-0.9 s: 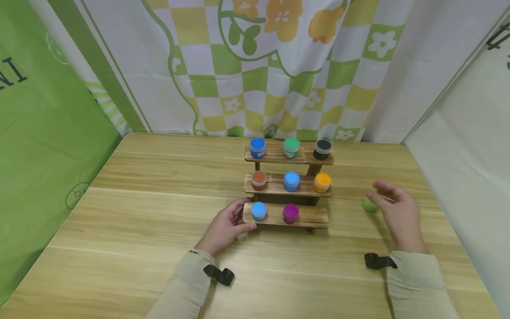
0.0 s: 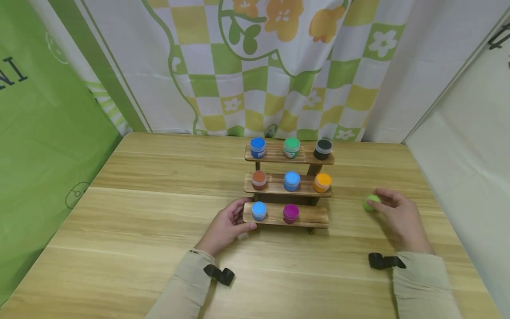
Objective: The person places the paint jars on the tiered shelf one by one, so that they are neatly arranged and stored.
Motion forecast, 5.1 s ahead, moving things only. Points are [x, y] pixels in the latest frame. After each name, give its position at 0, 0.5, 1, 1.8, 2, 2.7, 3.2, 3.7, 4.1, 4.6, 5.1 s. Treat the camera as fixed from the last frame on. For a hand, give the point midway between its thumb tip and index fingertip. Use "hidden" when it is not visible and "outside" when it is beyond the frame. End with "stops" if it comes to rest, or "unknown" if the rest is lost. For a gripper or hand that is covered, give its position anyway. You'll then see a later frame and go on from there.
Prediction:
lime green paint jar: [371, 203] [371, 202] [372, 202] [367, 202] [365, 201] [354, 203] [345, 205] [340, 207] [336, 209] [330, 211] [326, 212]
right hand: [371, 194] [370, 196] [369, 198] [366, 196] [364, 196] [356, 198] [347, 201] [341, 204] [336, 207] [332, 209] [326, 211]

